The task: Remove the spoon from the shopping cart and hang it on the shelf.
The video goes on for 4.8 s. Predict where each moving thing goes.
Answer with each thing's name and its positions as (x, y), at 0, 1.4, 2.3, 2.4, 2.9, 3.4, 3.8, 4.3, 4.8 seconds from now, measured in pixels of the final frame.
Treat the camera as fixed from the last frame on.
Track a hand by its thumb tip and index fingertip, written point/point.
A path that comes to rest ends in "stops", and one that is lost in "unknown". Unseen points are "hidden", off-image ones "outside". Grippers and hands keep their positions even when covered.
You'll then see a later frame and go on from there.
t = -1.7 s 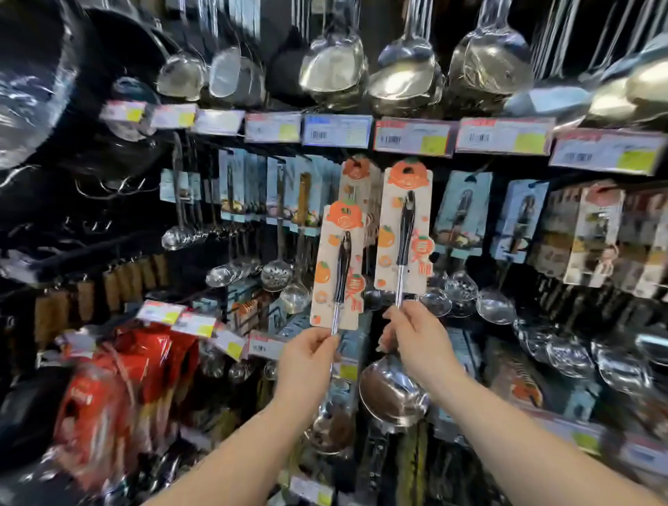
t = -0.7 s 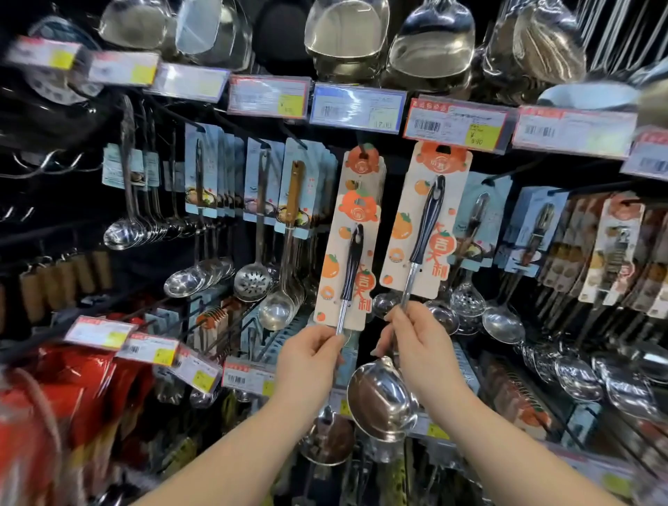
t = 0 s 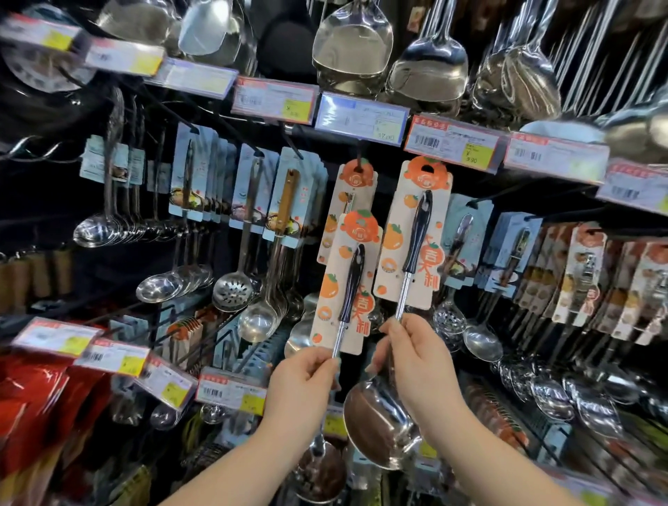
steel ladle with black handle on orange-print card: (402, 305) (391, 274) (387, 259) (387, 259) (387, 259) (387, 259) hidden hidden hidden
steel ladle with black handle on orange-print card: (336, 351) (335, 298) (404, 299) (408, 297) (406, 287) (399, 268) (389, 258) (411, 272) hidden
left hand: (334, 354)/(345, 366) (333, 314)/(341, 320) (403, 313)/(413, 325) (408, 305)/(418, 316) (404, 305)/(410, 309) (382, 300)/(380, 286) (369, 302)/(369, 294) (420, 393)/(406, 366) outside
right hand: (390, 319)/(377, 337) (385, 289)/(377, 299) (422, 223)/(417, 225) (428, 220)/(420, 223) (419, 224)/(418, 225) (405, 228)/(405, 228) (393, 240)/(399, 242) (455, 373)/(456, 352) outside

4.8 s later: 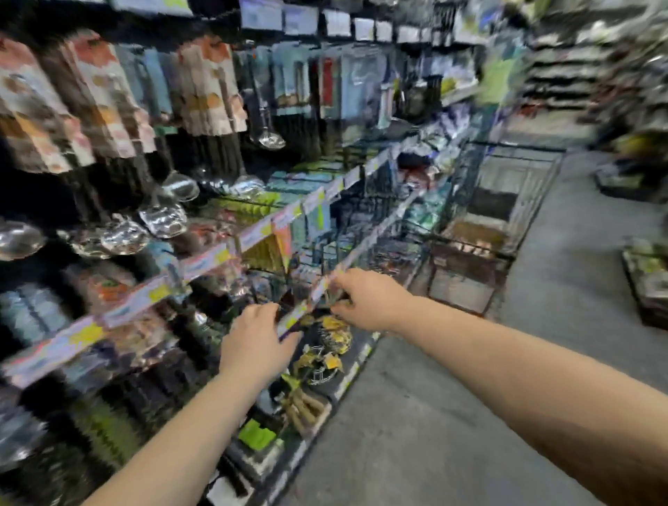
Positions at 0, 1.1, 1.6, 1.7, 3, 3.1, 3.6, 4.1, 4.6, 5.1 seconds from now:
steel ladle with black handle on orange-print card: hidden (473, 257) (473, 257) (473, 257) (473, 257) (473, 257) (480, 254) (480, 245) (483, 224) (474, 187)
steel ladle with black handle on orange-print card: hidden (460, 257) (460, 257) (460, 257) (460, 257) (460, 257) (463, 254) (465, 245) (464, 221) (459, 191)
left hand: (299, 325)/(274, 301) (494, 239)/(479, 229) (488, 223)/(478, 219) (485, 220)/(474, 216) (462, 259)/(459, 259) (462, 260)/(459, 260) (462, 255)/(460, 256) (465, 246)/(465, 246) (464, 223)/(466, 223) (460, 195)/(462, 194)
right hand: (330, 304)/(330, 283) (516, 236)/(515, 230) (511, 219)/(513, 219) (509, 217)/(510, 217) (474, 257)/(476, 261) (472, 258)/(475, 262) (477, 255)/(477, 256) (477, 244)/(477, 247) (483, 224)/(482, 226) (477, 189)/(473, 191)

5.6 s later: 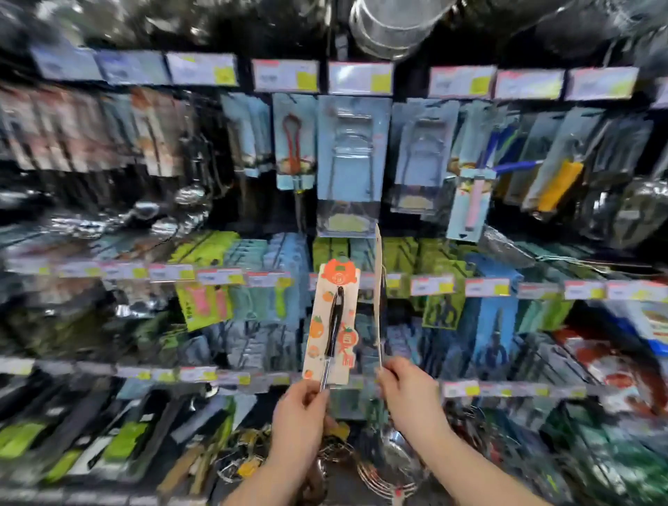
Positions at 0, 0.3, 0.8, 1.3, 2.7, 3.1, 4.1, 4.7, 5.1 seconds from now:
steel ladle with black handle on orange-print card: (381, 355) (34, 354) outside outside outside outside outside outside outside
steel ladle with black handle on orange-print card: (324, 380) outside outside outside outside outside outside outside outside
left hand: (324, 391)/(328, 396) outside outside outside outside outside outside outside outside
right hand: (378, 367)/(375, 373) (77, 355)/(76, 371) outside outside outside outside outside outside outside

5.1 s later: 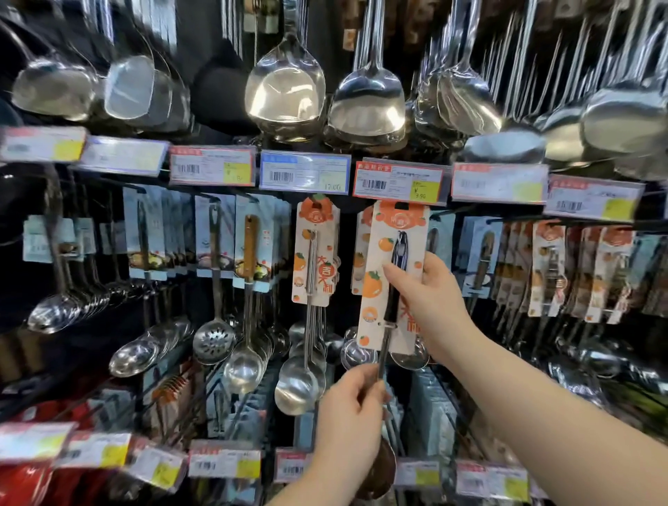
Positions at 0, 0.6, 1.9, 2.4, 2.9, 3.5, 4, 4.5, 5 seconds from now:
steel ladle with black handle on orange-print card: (384, 349) (377, 324) (378, 298) (378, 298) hidden hidden hidden hidden hidden
left hand: (377, 379)/(384, 361) (377, 361)/(388, 340) (381, 413)/(369, 383) outside unknown
right hand: (384, 266)/(387, 256) (378, 247)/(386, 239) (381, 356)/(381, 328) outside unknown

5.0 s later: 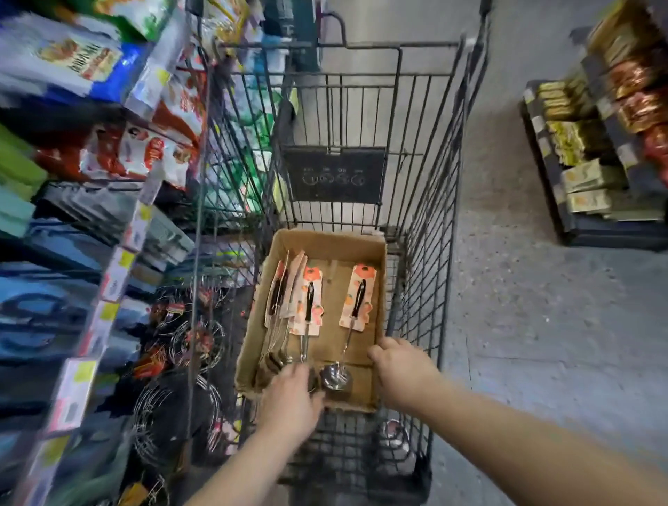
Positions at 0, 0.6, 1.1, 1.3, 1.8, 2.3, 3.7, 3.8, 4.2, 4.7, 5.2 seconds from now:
steel ladle with black handle on orange-print card: (351, 328) (351, 328) (351, 326) (351, 323) (352, 322) (347, 302) hidden hidden hidden hidden hidden
steel ladle with black handle on orange-print card: (306, 332) (306, 332) (317, 331) (316, 329) (323, 329) (309, 315) hidden hidden hidden hidden hidden
left hand: (324, 387)/(309, 359) (309, 341)/(307, 334) (317, 331)/(314, 329) (316, 330)/(313, 326) (325, 332)/(315, 322) (312, 316)/(307, 309) unknown
right hand: (380, 375)/(370, 352) (351, 337)/(352, 331) (350, 330)/(353, 331) (348, 328)/(352, 327) (348, 326)/(351, 326) (342, 307)/(346, 309) unknown

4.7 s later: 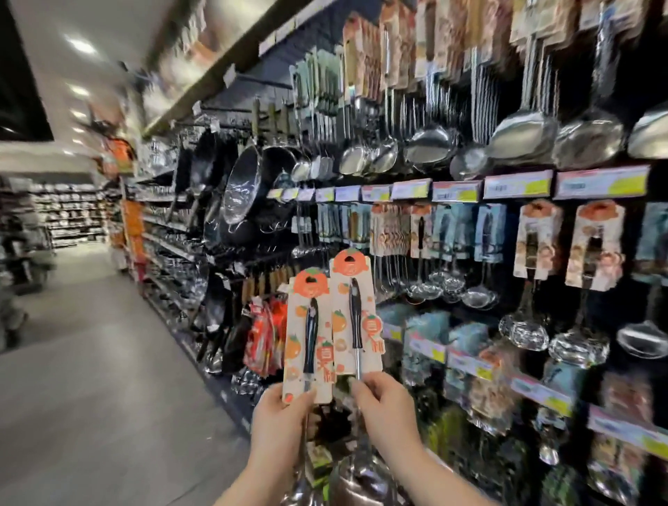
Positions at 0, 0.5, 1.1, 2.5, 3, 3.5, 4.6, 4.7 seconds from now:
steel ladle with black handle on orange-print card: (358, 370) (378, 311) (367, 273) (414, 258) (393, 251) (369, 242) hidden hidden
steel ladle with black handle on orange-print card: (307, 396) (337, 331) (337, 292) (359, 272) (369, 271) (370, 260) (409, 259) (410, 259)
left hand: (313, 393)/(308, 388) (340, 326)/(337, 325) (339, 291)/(339, 290) (361, 270)/(361, 269) (372, 272)/(370, 269) (369, 272)/(370, 270) (408, 274)/(411, 266) (410, 275)/(413, 267)
right hand: (348, 379)/(353, 396) (373, 312)/(377, 328) (365, 278)/(361, 282) (411, 263)/(410, 268) (373, 234)/(377, 233) (375, 218)/(379, 218) (410, 223)/(419, 225) (413, 225)/(421, 228)

